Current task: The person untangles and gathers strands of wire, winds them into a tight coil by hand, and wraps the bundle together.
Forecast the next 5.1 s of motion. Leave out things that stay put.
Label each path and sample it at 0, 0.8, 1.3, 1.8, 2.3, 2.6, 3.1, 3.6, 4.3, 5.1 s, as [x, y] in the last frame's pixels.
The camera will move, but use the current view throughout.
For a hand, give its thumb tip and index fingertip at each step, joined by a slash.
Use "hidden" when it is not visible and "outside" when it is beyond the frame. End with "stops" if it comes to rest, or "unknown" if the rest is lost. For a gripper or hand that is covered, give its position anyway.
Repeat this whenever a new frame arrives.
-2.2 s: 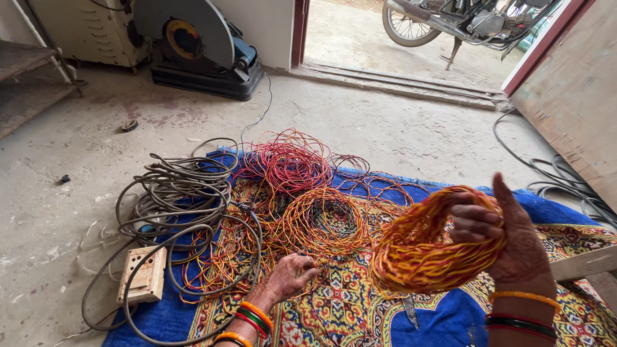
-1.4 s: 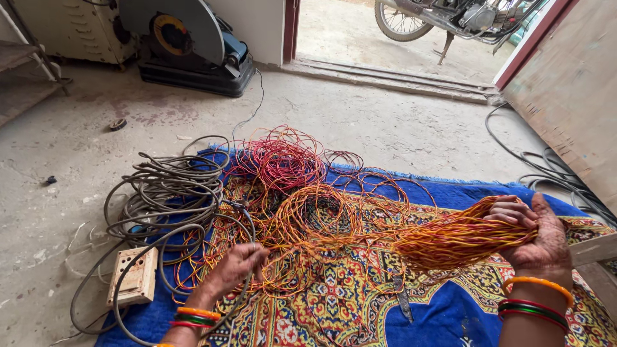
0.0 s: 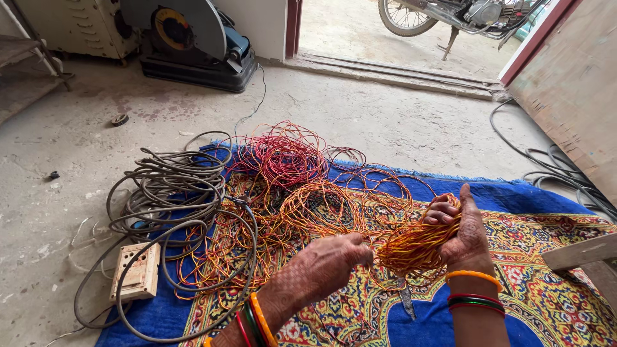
orange and red twisted wire coil: [416, 243] [339, 268] [336, 287] [468, 232] [465, 229] [434, 235] [437, 235] [439, 229] [452, 235] [376, 238]
left hand: [351, 265]/[369, 265] [358, 237]/[354, 216] [334, 212]/[336, 214] [304, 265]/[297, 262] [243, 122]/[255, 125] [262, 222]/[253, 233] [251, 216]/[251, 216] [271, 224]/[274, 207] [343, 314]/[335, 316] [364, 236]/[371, 214]
right hand: [470, 183]/[448, 198] [379, 192]/[327, 222] [346, 216]/[330, 245] [567, 155]/[528, 181] [538, 162]/[512, 176] [496, 170]/[481, 182] [499, 179]/[494, 190] [515, 168]/[505, 182] [529, 200]/[522, 207] [404, 196]/[374, 208]

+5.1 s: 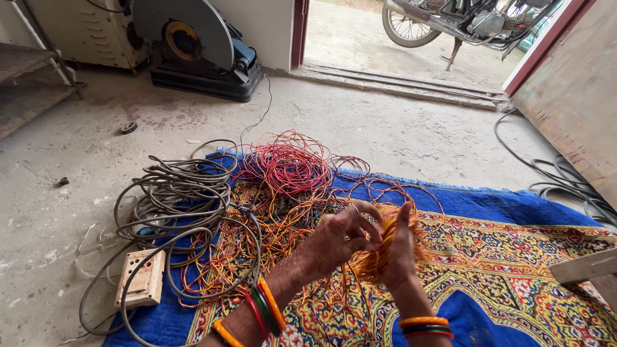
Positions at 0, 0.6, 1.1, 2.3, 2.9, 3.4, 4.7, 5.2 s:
orange and red twisted wire coil: [384, 246] [352, 263] [364, 265] [373, 254] [326, 266] [352, 259] [468, 255] [380, 257]
left hand: [371, 244]/[379, 222] [356, 237]/[347, 204] [350, 235]/[333, 242] [348, 245]/[349, 202] [294, 185]/[292, 190] [328, 248]/[329, 240] [342, 225]/[341, 218] [381, 242]/[372, 233]
right hand: [411, 204]/[381, 216] [337, 243]/[332, 246] [372, 217]/[373, 239] [417, 193]/[412, 210] [347, 234]/[332, 249] [389, 208]/[374, 226] [552, 212]/[529, 221] [407, 197]/[379, 214]

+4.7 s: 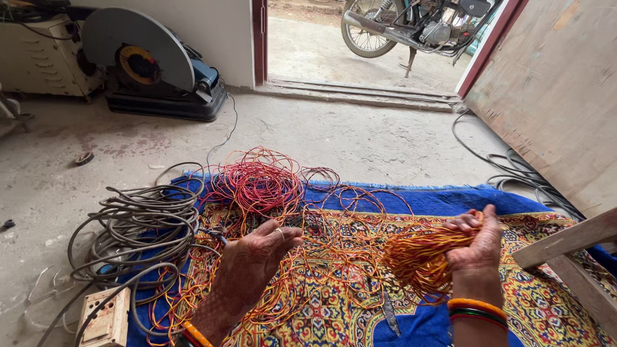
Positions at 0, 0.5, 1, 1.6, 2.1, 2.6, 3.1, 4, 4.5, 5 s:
orange and red twisted wire coil: [424, 255] [340, 270] [291, 305] [361, 259] [395, 244] [402, 240] [379, 256] [378, 253] [321, 282] [294, 290]
left hand: [298, 242]/[298, 235] [336, 256]/[328, 247] [285, 249]/[265, 265] [279, 283]/[269, 283] [239, 167]/[224, 176] [170, 216]/[185, 219] [205, 227]/[198, 239] [268, 253]/[269, 256] [334, 266]/[320, 241] [278, 243]/[271, 243]
right hand: [496, 204]/[478, 214] [362, 205]/[338, 225] [297, 260]/[281, 294] [412, 187]/[391, 204] [465, 179]/[448, 194] [476, 179]/[461, 193] [432, 194]/[422, 208] [429, 196]/[414, 207] [353, 212]/[320, 236] [320, 243]/[306, 269]

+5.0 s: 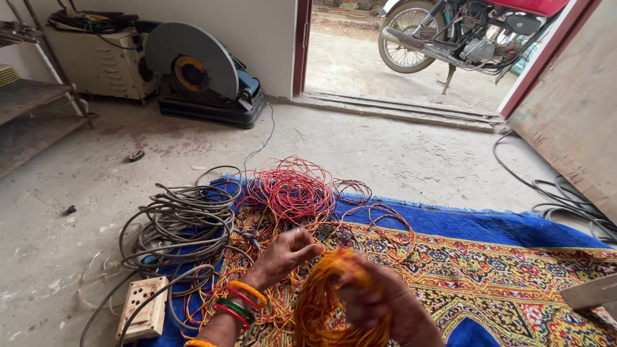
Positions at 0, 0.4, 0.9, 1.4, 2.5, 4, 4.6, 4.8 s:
orange and red twisted wire coil: [333, 301] [407, 274] [534, 278] [417, 283] [421, 280] [339, 312] [458, 257] [509, 262]
left hand: [318, 252]/[310, 251] [310, 262]/[303, 258] [184, 228]/[183, 234] [330, 284]/[328, 254] [325, 281]/[321, 294] [348, 259]/[337, 247] [302, 337]/[297, 330] [282, 296]/[278, 297]
right hand: [362, 256]/[347, 280] [482, 207]/[468, 224] outside/[608, 241] [464, 215]/[457, 233] [483, 203]/[478, 216] [358, 255]/[330, 293] [575, 198]/[543, 209] outside/[599, 235]

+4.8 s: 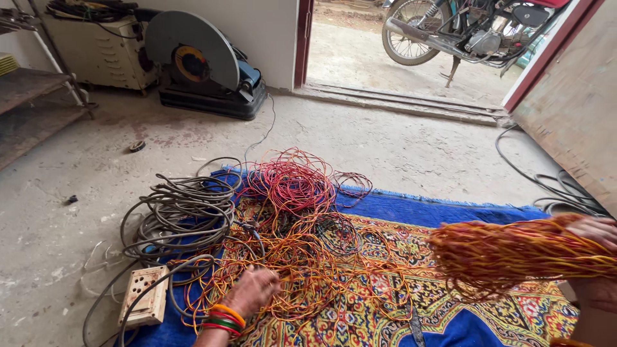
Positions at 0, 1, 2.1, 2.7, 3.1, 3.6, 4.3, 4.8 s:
orange and red twisted wire coil: [506, 253] [446, 268] [351, 288] [529, 253] [489, 262] [470, 270] [405, 272] [337, 297]
left hand: [282, 285]/[278, 286] [363, 261]/[370, 256] [306, 239]/[300, 264] [278, 258]/[281, 265] [280, 213]/[276, 217] [343, 303]/[332, 299] [380, 270]/[371, 256] [360, 263]/[342, 235]
right hand: outside/[597, 226] [513, 205]/[492, 219] [394, 234]/[362, 256] outside/[591, 193] [611, 205]/[568, 213] [571, 205]/[538, 218] [439, 207]/[417, 224] [376, 227]/[333, 259]

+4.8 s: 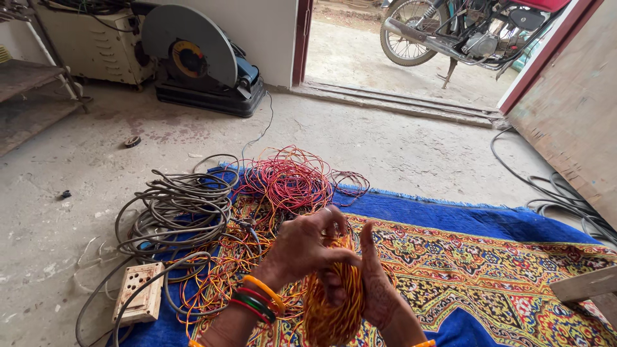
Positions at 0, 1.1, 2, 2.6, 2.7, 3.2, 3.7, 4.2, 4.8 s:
orange and red twisted wire coil: [334, 294] [513, 270] [503, 273] [475, 275] [468, 277] [388, 283] [328, 305] [437, 255] [509, 275]
left hand: [358, 260]/[340, 232] [259, 201]/[272, 209] [282, 286]/[262, 285] outside outside [377, 264]/[360, 256] [332, 240]/[321, 242] [284, 283]/[261, 308] [319, 307]/[321, 307]
right hand: [374, 225]/[330, 256] outside/[591, 204] [607, 238]/[599, 237] [564, 251]/[549, 252] [553, 245]/[538, 249] [401, 214]/[382, 235] [352, 238]/[312, 280] [526, 186]/[498, 203] outside/[608, 256]

